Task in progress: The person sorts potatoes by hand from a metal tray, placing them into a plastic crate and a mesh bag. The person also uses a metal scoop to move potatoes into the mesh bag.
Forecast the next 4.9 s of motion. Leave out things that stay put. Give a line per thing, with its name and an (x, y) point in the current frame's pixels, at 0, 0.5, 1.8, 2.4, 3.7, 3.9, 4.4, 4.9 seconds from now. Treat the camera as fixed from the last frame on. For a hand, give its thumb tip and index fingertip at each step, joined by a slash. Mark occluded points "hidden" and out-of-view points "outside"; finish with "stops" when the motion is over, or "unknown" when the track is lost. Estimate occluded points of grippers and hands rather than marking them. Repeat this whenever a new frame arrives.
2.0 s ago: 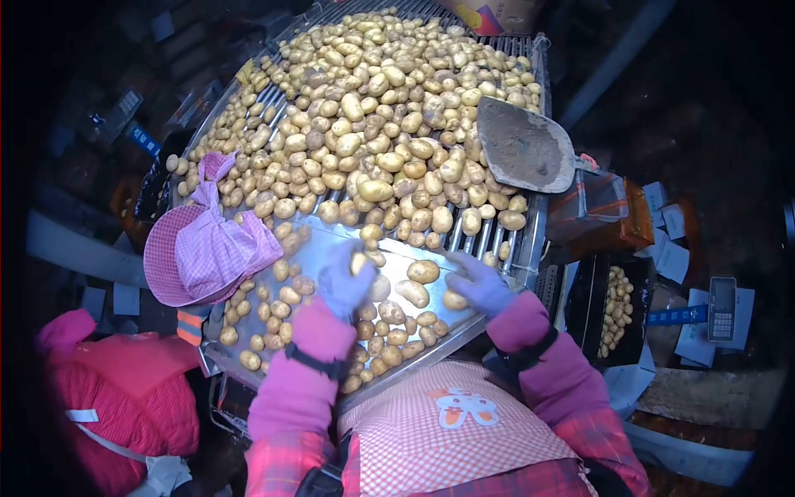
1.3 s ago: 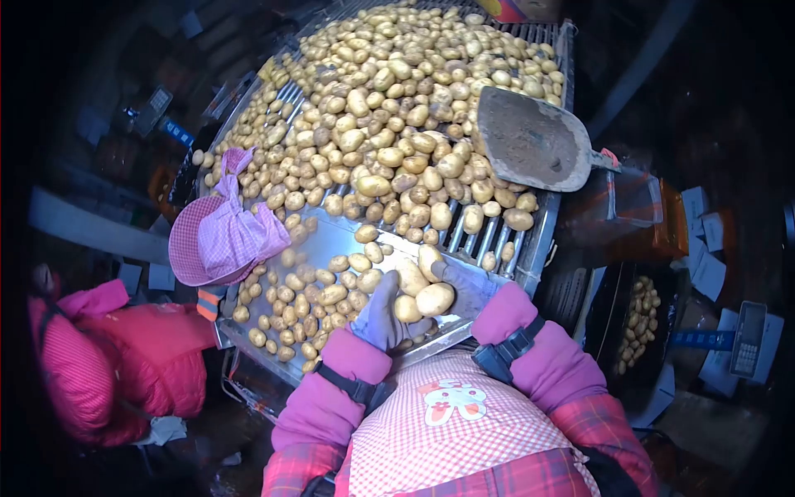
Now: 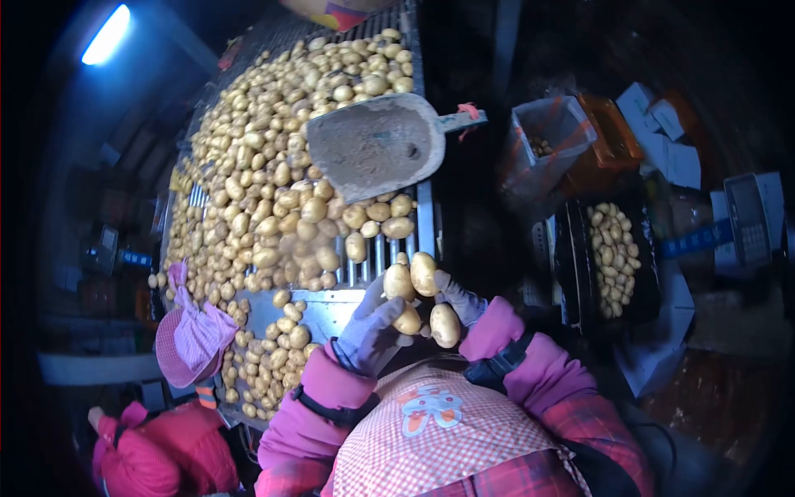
handful of large yellow potatoes: (419, 297) (515, 315) (459, 269) (542, 136) hidden hidden hidden hidden
pair of potatoes: hidden hidden hidden hidden (276, 351) (333, 354) (338, 347) (602, 285)
left hand: (397, 297)/(400, 267) (505, 311)/(513, 320) (441, 253)/(465, 256) (344, 313)/(375, 302) (268, 354)/(255, 342) (264, 344)/(261, 338) (278, 358)/(279, 345) (366, 357)/(356, 327)
right hand: (439, 276)/(422, 290) (553, 307)/(531, 315) (506, 257)/(498, 234) (544, 155)/(528, 167) (267, 349)/(271, 335) (317, 335)/(319, 335) (328, 339)/(321, 326) (612, 281)/(604, 277)

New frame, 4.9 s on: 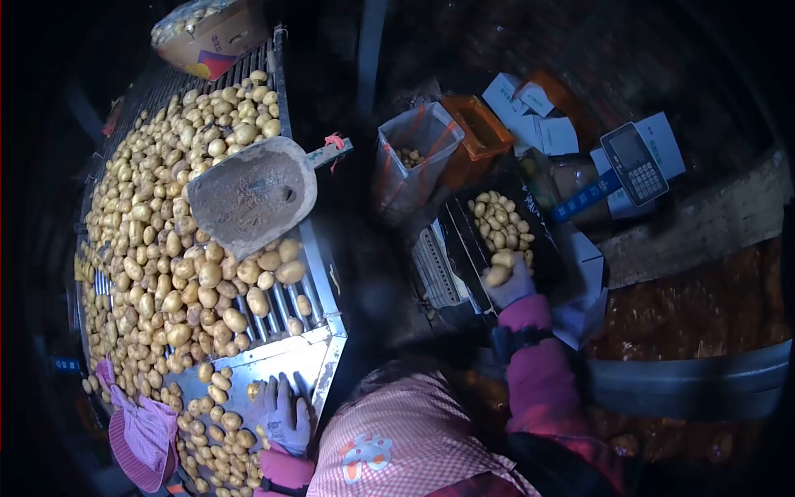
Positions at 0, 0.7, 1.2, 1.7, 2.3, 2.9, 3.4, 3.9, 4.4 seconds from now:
metal scoop: (256, 195) (256, 195) (256, 195) (256, 195) (256, 195) (256, 195) (253, 191) (186, 346) (211, 459)
pair of potatoes: hidden hidden (218, 428) (213, 437) (291, 374) hidden hidden hidden hidden
left hand: (303, 404)/(283, 379) (268, 458)/(244, 442) (269, 485)/(248, 480) (270, 486)/(250, 482) (265, 472)/(242, 463) (269, 427)/(251, 411) (244, 454)/(233, 450) (220, 398)/(220, 382) (241, 496)/(225, 492)
right hand: (509, 260)/(500, 259) (299, 354)/(290, 337) (261, 446)/(257, 432) (237, 446)/(225, 445) (285, 370)/(272, 352) (490, 245)/(484, 235) (294, 165)/(317, 129) (243, 359)/(236, 350) (178, 317)/(167, 284)

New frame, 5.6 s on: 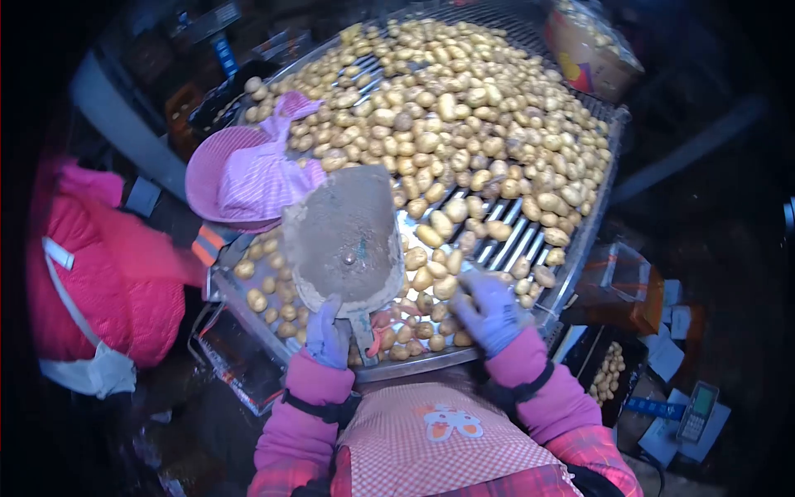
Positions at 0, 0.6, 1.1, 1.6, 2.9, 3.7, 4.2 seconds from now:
metal scoop: (345, 244) (511, 209) (628, 141) (617, 149) (607, 113) (614, 111) (614, 111)
handful of pale potatoes: hidden hidden hidden hidden hidden (570, 242) (560, 275)
left hand: (343, 316)/(343, 295) (445, 259)/(426, 239) (493, 329)/(475, 298) (496, 326)/(478, 295) (502, 309)/(480, 291) (560, 229)/(563, 224) (554, 252)/(551, 248)
right hand: (455, 302)/(458, 280) (528, 284)/(513, 280) (623, 171)/(618, 171) (630, 187)/(623, 186) (637, 144)/(641, 141) (602, 172)/(599, 160) (597, 184)/(593, 161)

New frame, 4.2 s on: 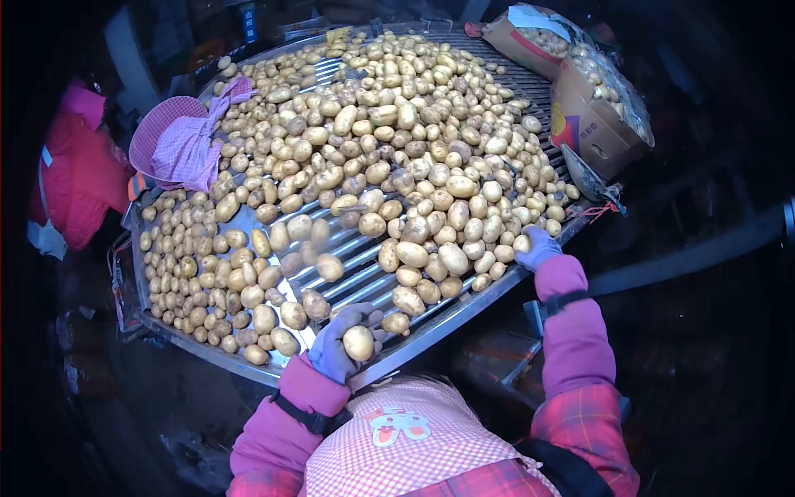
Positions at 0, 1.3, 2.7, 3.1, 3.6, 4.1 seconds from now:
handful of pale potatoes: (359, 343) (320, 325) hidden hidden hidden hidden
left hand: (356, 312)/(368, 307) (282, 305)/(325, 289) outside (305, 319)/(292, 296) (307, 275)/(299, 258) (295, 333)/(285, 306)
right hand: (516, 258)/(525, 229) (348, 275)/(351, 256) (405, 249)/(411, 233) (411, 279)/(403, 246) (439, 269)/(440, 249) (345, 296)/(329, 272)

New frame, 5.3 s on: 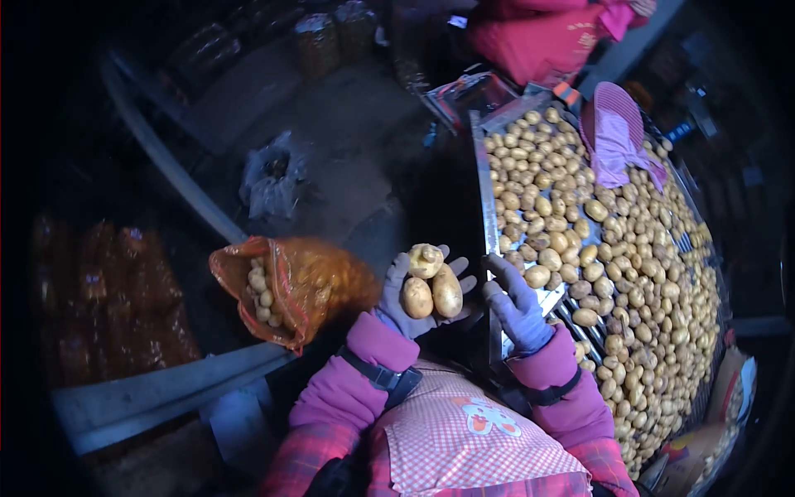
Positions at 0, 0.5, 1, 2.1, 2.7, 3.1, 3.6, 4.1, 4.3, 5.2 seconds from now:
handful of three potatoes: (430, 285) (253, 283) hidden hidden hidden hidden hidden hidden hidden hidden
handful of round potatoes: hidden hidden hidden hidden hidden (626, 328) (562, 328) (550, 337) (549, 328) (522, 317)
left hand: (397, 252)/(443, 248) (236, 271)/(241, 264) (266, 266)/(259, 253) (602, 379)/(619, 366) (602, 309)/(606, 300) (577, 317)/(575, 314) (571, 307)/(575, 320) (566, 309)/(570, 314) (563, 302)/(571, 323) (521, 275)/(542, 289)
right hand: (485, 293)/(489, 261) (502, 291)/(494, 279) (564, 331)/(563, 316) (597, 424)/(615, 417) (611, 369)/(624, 357) (615, 336)/(631, 318) (614, 380)/(625, 364) (626, 360)/(628, 345) (617, 400)/(619, 395) (570, 310)/(573, 292)

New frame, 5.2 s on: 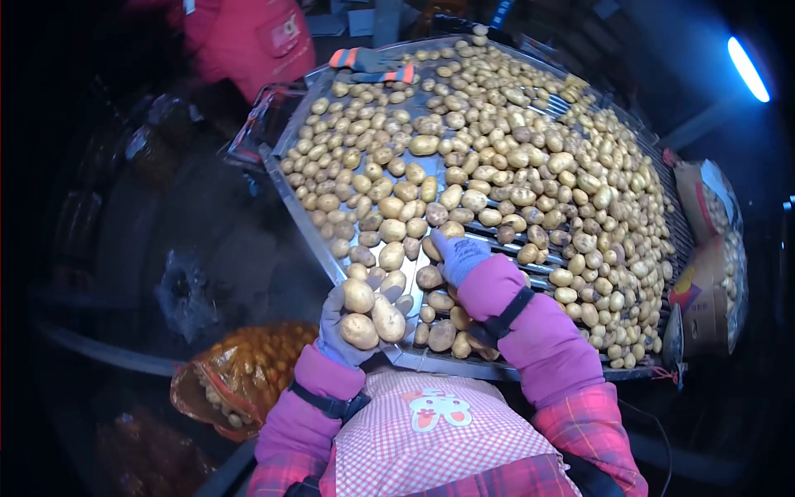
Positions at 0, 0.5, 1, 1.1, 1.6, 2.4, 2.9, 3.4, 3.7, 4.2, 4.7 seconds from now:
handful of round potatoes: (369, 316) (347, 337) (203, 404) (205, 402) hidden hidden hidden hidden hidden hidden hidden
blemished potato: hidden hidden hidden hidden hidden hidden hidden (405, 209) (429, 230) hidden hidden
left hand: (335, 284)/(380, 273) (335, 329)/(360, 313) (188, 408)/(191, 397) (186, 404)/(187, 403) (215, 377)/(206, 369) (223, 336)/(213, 331) (405, 216)/(398, 190) (409, 205)/(410, 213) (408, 201)/(436, 208) (455, 277)/(460, 244) (466, 292)/(466, 255)
right hand: (442, 263)/(436, 243) (388, 312)/(380, 279) (373, 281)/(366, 268) (395, 270)/(389, 258) (529, 313)/(537, 300) (564, 275)/(578, 261) (537, 310)/(548, 284) (608, 315)/(624, 307) (572, 324)/(589, 310) (597, 324)/(611, 311) (596, 279)/(605, 269)

